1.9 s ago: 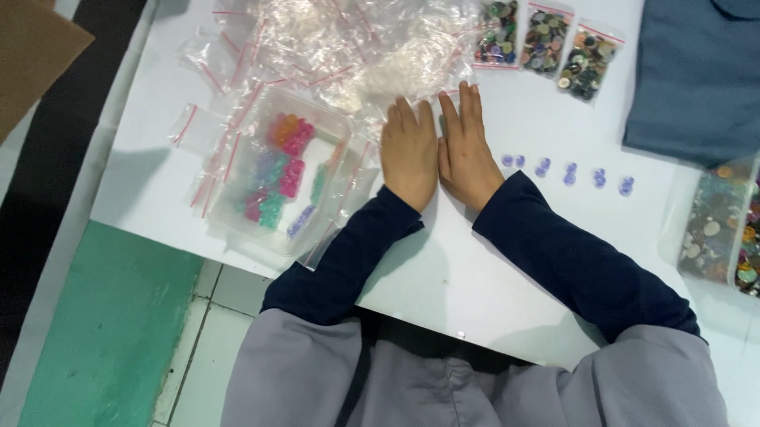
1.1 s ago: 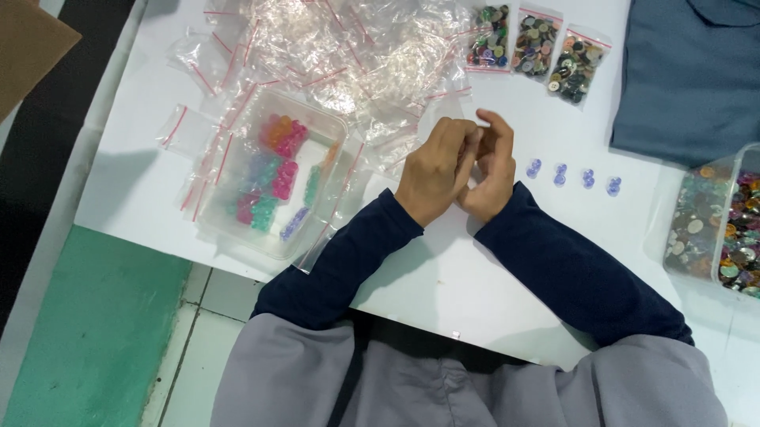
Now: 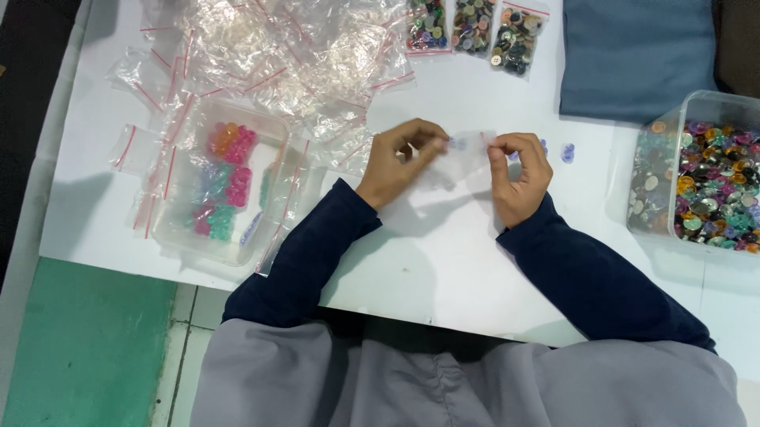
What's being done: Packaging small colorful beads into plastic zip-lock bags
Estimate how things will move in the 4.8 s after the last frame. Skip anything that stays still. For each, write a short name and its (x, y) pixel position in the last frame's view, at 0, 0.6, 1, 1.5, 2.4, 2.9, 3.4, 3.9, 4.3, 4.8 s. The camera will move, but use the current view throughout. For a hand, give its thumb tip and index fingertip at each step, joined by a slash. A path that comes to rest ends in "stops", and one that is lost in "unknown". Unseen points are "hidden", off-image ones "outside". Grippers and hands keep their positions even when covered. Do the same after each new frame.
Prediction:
small clear zip-lock bag: (465, 157) (435, 177) (436, 175) (428, 160) (431, 154) (442, 176) (444, 166) (426, 146) (434, 150) (427, 149)
pair of purple beads: (457, 144) (457, 144) (457, 144) hidden hidden (469, 153) (453, 163) (438, 173) (442, 175) (428, 174)
left hand: (446, 142)/(447, 134) (454, 139)/(473, 167) (454, 142)/(471, 158) (441, 129)/(457, 132) (431, 115)/(458, 129) (458, 144)/(476, 165) (441, 121)/(480, 140) (402, 104)/(452, 99) (407, 105)/(454, 108) (404, 99)/(453, 110)
right hand: (492, 146)/(492, 143) (470, 161)/(468, 155) (470, 166)/(470, 158) (484, 161)/(483, 150) (487, 143)/(490, 129) (485, 157)/(472, 143) (492, 156)/(483, 136) (451, 179)/(469, 135) (459, 182)/(472, 131) (492, 149)/(490, 132)

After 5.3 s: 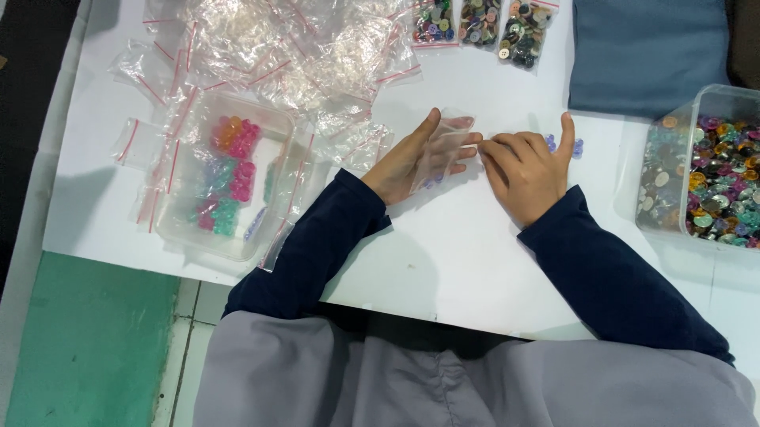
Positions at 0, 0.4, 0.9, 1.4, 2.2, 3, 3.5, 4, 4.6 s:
small clear zip-lock bag: (439, 158) (444, 171) (452, 182) (441, 164) (486, 181) (488, 151) (489, 152) (488, 155) (494, 181)
pair of purple beads: (433, 180) (432, 198) (434, 205) hidden hidden hidden hidden hidden hidden
pair of purple beads: (520, 143) (520, 143) (520, 143) (520, 143) (534, 153) hidden hidden hidden hidden
pair of purple beads: (550, 142) (550, 142) (550, 142) (550, 142) (550, 142) (550, 142) hidden hidden (526, 168)
left hand: (435, 107)/(473, 123) (452, 121)/(478, 154) (469, 143)/(487, 166) (435, 107)/(473, 135) (518, 135)/(534, 171) (483, 93)/(520, 122) (487, 96)/(517, 124) (488, 100)/(522, 127) (526, 159)/(539, 161)
right hand: (484, 150)/(483, 144) (505, 143)/(517, 125) (498, 169)/(487, 152) (510, 147)/(512, 131) (526, 158)/(550, 137) (541, 155)/(549, 121) (538, 155)/(536, 145) (551, 152)/(545, 144) (531, 173)/(535, 166)

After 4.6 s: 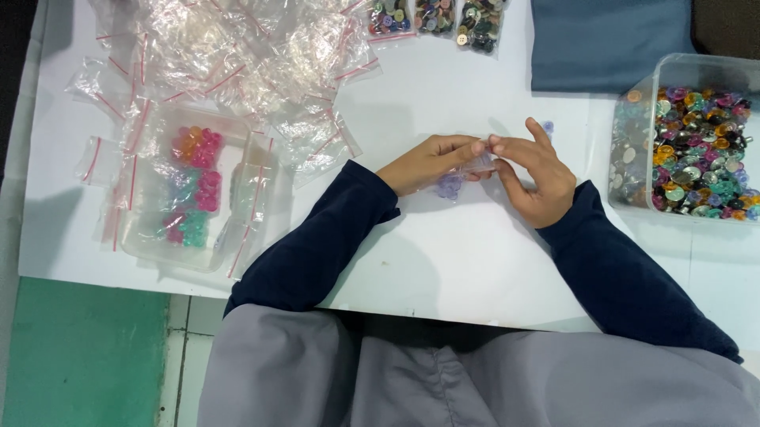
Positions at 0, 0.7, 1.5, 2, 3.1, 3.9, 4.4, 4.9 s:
small clear zip-lock bag: (458, 170) (450, 146) (460, 168) (451, 138) (489, 109) (501, 101) (512, 115) (514, 119)
pair of purple beads: (547, 128) (523, 129) (489, 131) hidden hidden hidden hidden hidden
left hand: (485, 145)/(503, 145) (442, 88)/(483, 118) (478, 131)/(499, 153) (422, 88)/(476, 97) (469, 135)/(467, 133) (477, 149)/(475, 140) (481, 157)/(478, 153) (484, 158)/(483, 152)
right hand: (493, 158)/(495, 151) (531, 129)/(532, 126) (483, 130)/(489, 118) (510, 127)/(503, 112) (494, 129)/(495, 126) (503, 126)/(498, 123) (486, 140)/(486, 134) (490, 141)/(488, 138)

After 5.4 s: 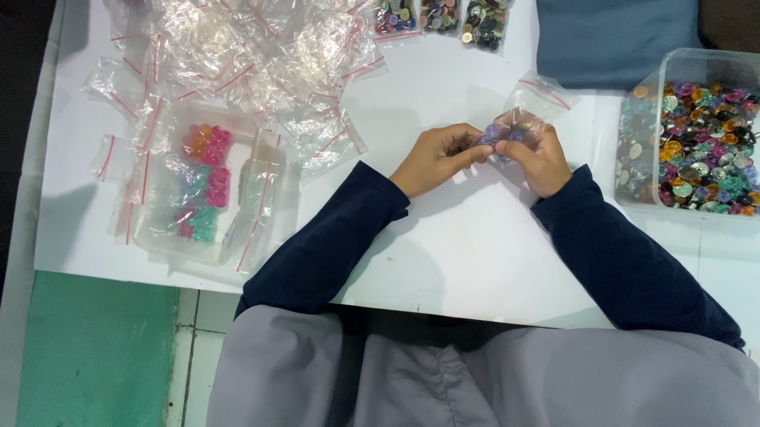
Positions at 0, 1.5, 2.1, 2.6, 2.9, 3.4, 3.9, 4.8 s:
left hand: (490, 150)/(489, 148) (477, 138)/(486, 124) (485, 153)/(485, 142) (482, 154)/(485, 147) (485, 155)/(485, 144) (480, 141)/(484, 137) (476, 138)/(478, 129) (484, 143)/(483, 140)
right hand: (495, 143)/(493, 136) (496, 138)/(497, 141) (493, 141)/(494, 136) (487, 146)/(492, 140) (488, 142)/(493, 135) (485, 142)/(492, 134) (499, 133)/(504, 113) (499, 137)/(504, 111)

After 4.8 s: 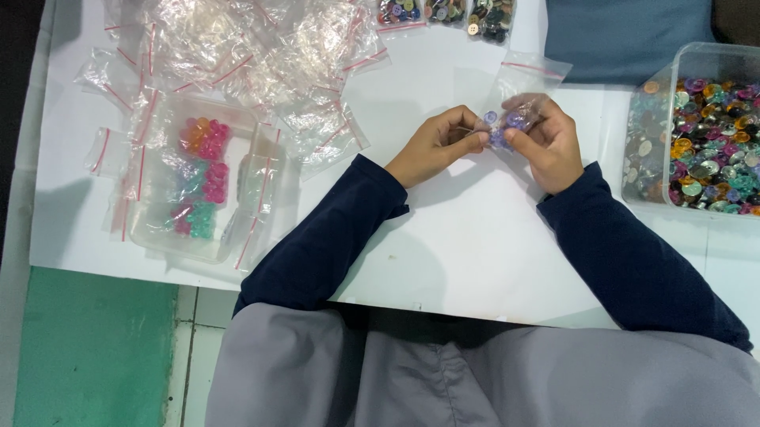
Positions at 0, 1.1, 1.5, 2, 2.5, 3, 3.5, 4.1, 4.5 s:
small clear zip-lock bag: (521, 102) (514, 110) (512, 110) (505, 122) (503, 116) (521, 107) (508, 101) (498, 122) (495, 114)
left hand: (487, 138)/(486, 135) (492, 156)/(487, 141) (489, 155)/(481, 157) (490, 161)/(476, 159) (494, 156)/(486, 156) (493, 141)/(493, 138) (482, 134)/(479, 134) (485, 121)/(486, 127) (481, 119)/(484, 126)
right hand: (503, 132)/(508, 106) (502, 134)/(511, 116) (498, 141)/(502, 115) (495, 149)/(498, 120) (496, 145)/(502, 119) (504, 135)/(509, 105) (512, 124)/(515, 104) (509, 127)/(504, 118) (501, 134)/(503, 122)

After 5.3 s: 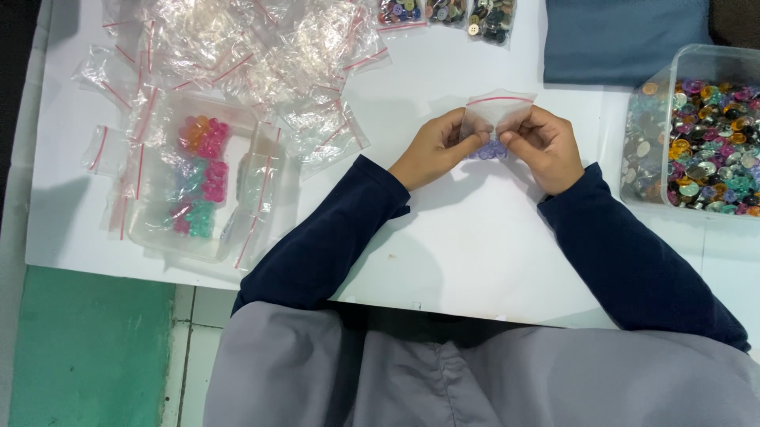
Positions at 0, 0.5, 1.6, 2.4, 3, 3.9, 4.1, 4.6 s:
small clear zip-lock bag: (495, 125) (488, 135) (500, 126) (497, 119) (505, 119) (510, 123) (510, 121) (480, 163)
left hand: (485, 136)/(486, 135) (486, 146)/(479, 152) (481, 125)/(489, 131) (484, 135)/(488, 114) (484, 134)/(486, 114) (490, 137)/(490, 118) (486, 135)/(492, 119) (475, 120)/(488, 123)
right hand: (499, 135)/(501, 130) (493, 138)/(497, 133) (500, 138)/(504, 122) (496, 137)/(502, 119) (501, 139)/(502, 117) (489, 147)/(494, 123) (502, 133)/(502, 117) (471, 170)/(480, 157)

